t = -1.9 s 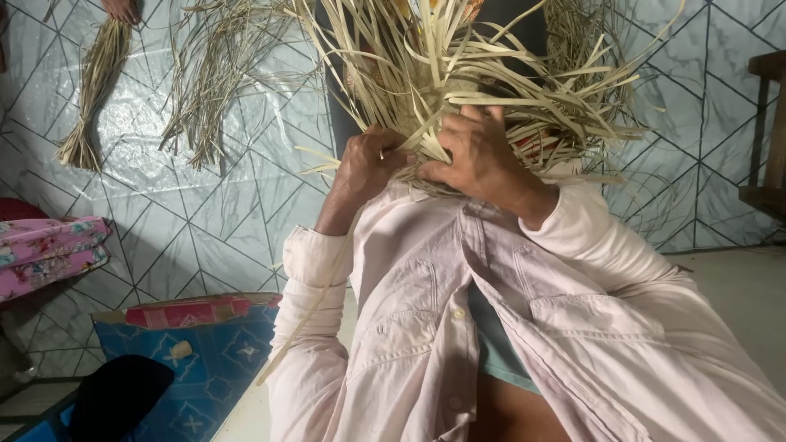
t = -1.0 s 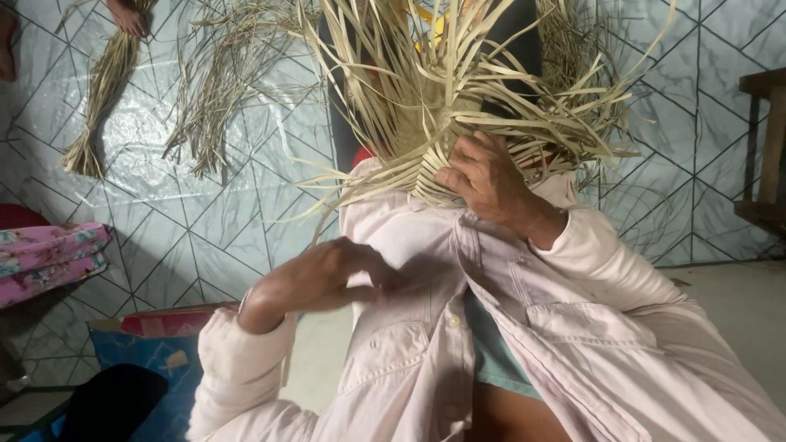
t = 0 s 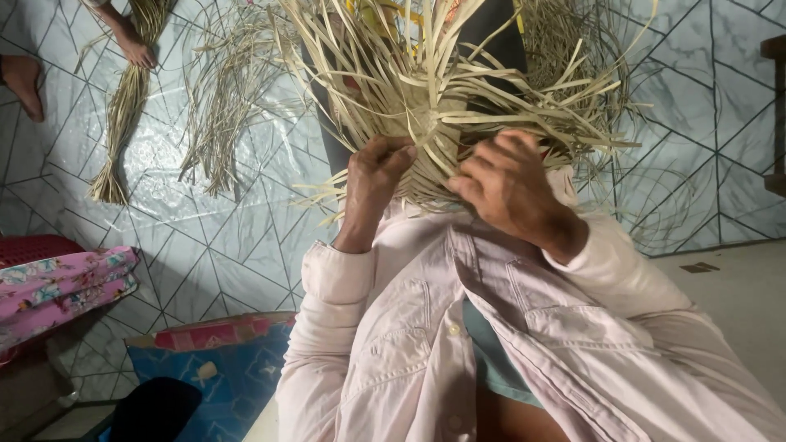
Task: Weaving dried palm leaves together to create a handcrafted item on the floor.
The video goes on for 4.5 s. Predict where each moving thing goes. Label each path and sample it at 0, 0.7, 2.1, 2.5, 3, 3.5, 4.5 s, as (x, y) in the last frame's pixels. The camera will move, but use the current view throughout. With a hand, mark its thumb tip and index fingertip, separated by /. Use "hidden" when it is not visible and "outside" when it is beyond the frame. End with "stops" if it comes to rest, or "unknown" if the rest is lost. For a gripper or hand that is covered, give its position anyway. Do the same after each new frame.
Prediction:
left hand: (414, 154)/(412, 150) (412, 156)/(411, 156) (386, 166)/(390, 163) (395, 165)/(397, 170) (398, 152)/(400, 155) (404, 151)/(401, 152) (409, 163)/(406, 165)
right hand: (447, 183)/(469, 178) (405, 133)/(406, 132) (382, 138)/(397, 132) (385, 134)/(389, 136) (411, 180)/(414, 178) (435, 166)/(442, 156) (420, 134)/(431, 141)

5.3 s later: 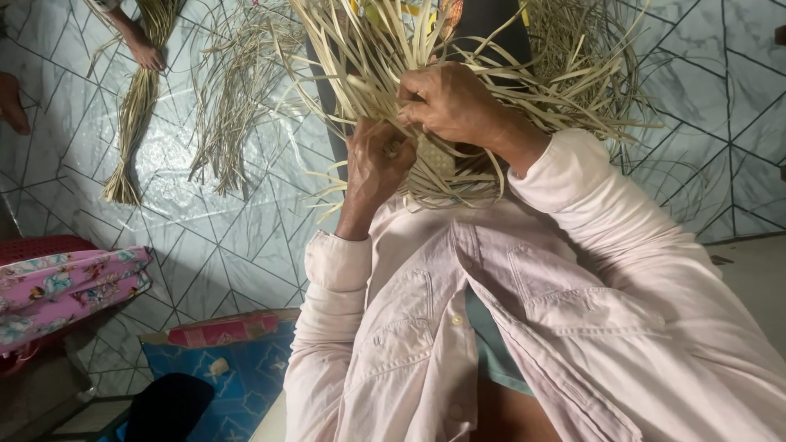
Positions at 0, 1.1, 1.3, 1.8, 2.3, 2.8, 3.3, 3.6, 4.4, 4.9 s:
left hand: (410, 144)/(402, 149) (411, 157)/(411, 152) (408, 155)/(409, 149) (405, 170)/(406, 161) (413, 165)/(407, 149) (415, 145)/(411, 129) (417, 152)/(418, 143) (414, 148)/(413, 142) (418, 139)/(417, 126) (415, 141)/(413, 137)
right hand: (402, 112)/(411, 106) (421, 138)/(416, 131) (422, 133)/(425, 131) (417, 151)/(432, 141) (428, 128)/(416, 113) (420, 146)/(458, 141) (421, 147)/(448, 147) (420, 150)/(445, 140) (422, 112)/(418, 108) (414, 104)/(407, 101)

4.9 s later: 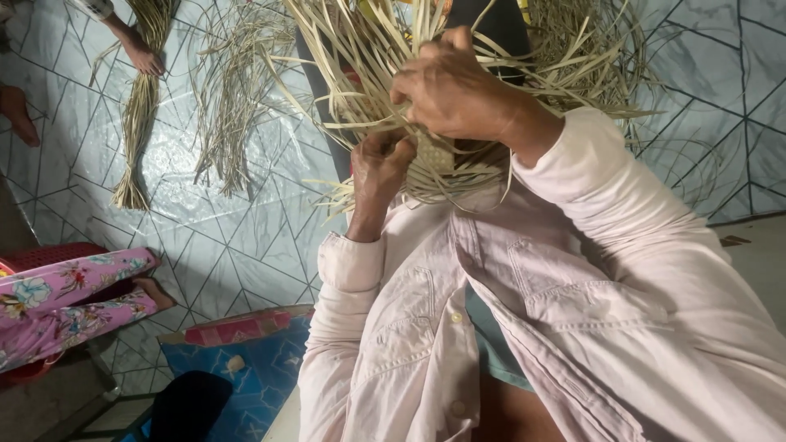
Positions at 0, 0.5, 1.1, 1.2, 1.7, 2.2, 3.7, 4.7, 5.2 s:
left hand: (409, 142)/(407, 138) (412, 142)/(412, 138) (413, 143)/(414, 139) (415, 142)/(414, 139) (411, 134)/(413, 128) (399, 118)/(413, 132) (416, 122)/(417, 124) (421, 121)/(419, 110) (410, 108)/(409, 120)
right hand: (406, 105)/(399, 103) (415, 111)/(421, 113) (429, 116)/(432, 120) (431, 113)/(442, 119) (408, 109)/(415, 115) (432, 157)/(426, 159) (405, 120)/(406, 121) (562, 111)/(581, 55) (450, 148)/(464, 117)

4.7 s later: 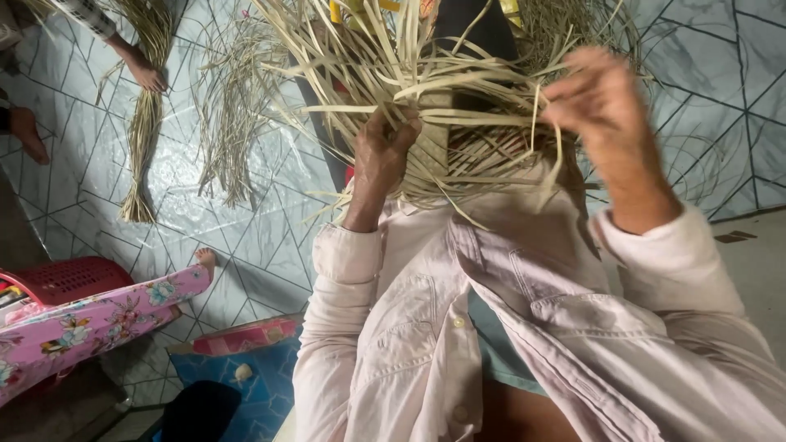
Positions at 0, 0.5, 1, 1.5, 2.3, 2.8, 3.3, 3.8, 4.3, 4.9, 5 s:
partly woven palm-leaf basket with loose strips: (420, 117) (421, 116) (419, 119) (421, 117) (421, 117) (426, 136) (419, 143) (426, 130) (423, 94) (406, 54) (403, 61)
left hand: (416, 126)/(414, 115) (405, 113)/(404, 125) (268, 74)/(289, 70) (402, 149)/(401, 136) (410, 170)/(409, 158) (434, 217)/(436, 214) (423, 218)/(407, 184) (394, 199)/(385, 178) (433, 146)/(407, 142) (311, 72)/(306, 76) (309, 72)/(307, 73)
right hand: (554, 112)/(570, 57) (446, 152)/(459, 121) (445, 172)/(443, 146) (449, 160)/(439, 142) (420, 139)/(427, 146) (480, 204)/(465, 191) (470, 221)/(489, 165) (477, 203)/(485, 196) (449, 165)/(483, 79) (477, 128)/(444, 72) (455, 143)/(441, 82)

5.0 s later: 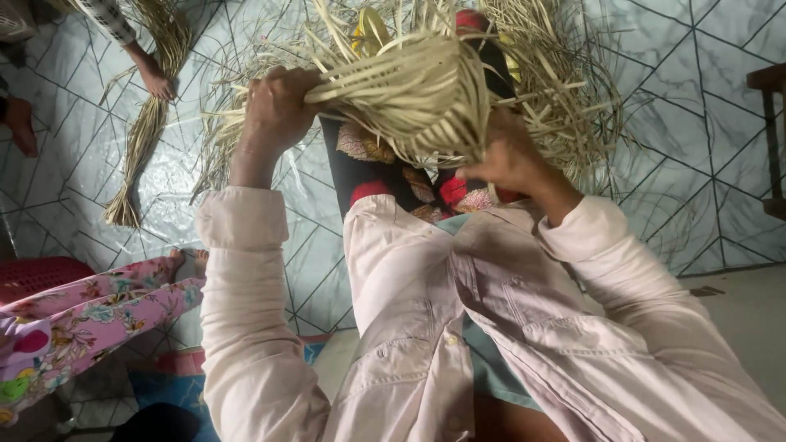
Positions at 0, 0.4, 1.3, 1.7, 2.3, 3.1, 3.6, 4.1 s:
partly woven palm-leaf basket with loose strips: (415, 92) (446, 41) (426, 103) (433, 119) (437, 127) (408, 136) stops
left hand: (326, 91)/(324, 91) (277, 10)/(288, 6) (392, 130)/(384, 116) (434, 153)/(424, 146) (442, 168)/(441, 164) (408, 185)/(403, 177) (400, 181)/(392, 183) (394, 185)/(400, 177)
right hand: (454, 171)/(448, 115) (503, 50)/(513, 54) (470, 169)/(467, 168) (480, 219)/(474, 157) (431, 230)/(432, 219) (431, 173)/(419, 167) (385, 172)/(400, 162) (372, 149)/(377, 143)

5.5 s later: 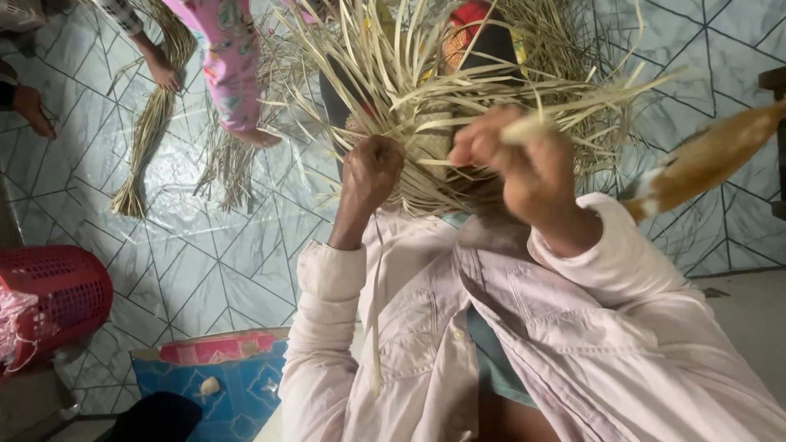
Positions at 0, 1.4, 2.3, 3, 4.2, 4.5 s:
left hand: (396, 154)/(400, 153) (427, 169)/(420, 167) (423, 161)/(423, 154) (421, 150)/(425, 156) (439, 156)/(428, 163) (407, 137)/(409, 131)
right hand: (473, 140)/(459, 150) (428, 154)/(439, 156) (457, 157)/(455, 158) (433, 178)/(439, 182) (465, 185)/(472, 170) (683, 167)/(722, 166)

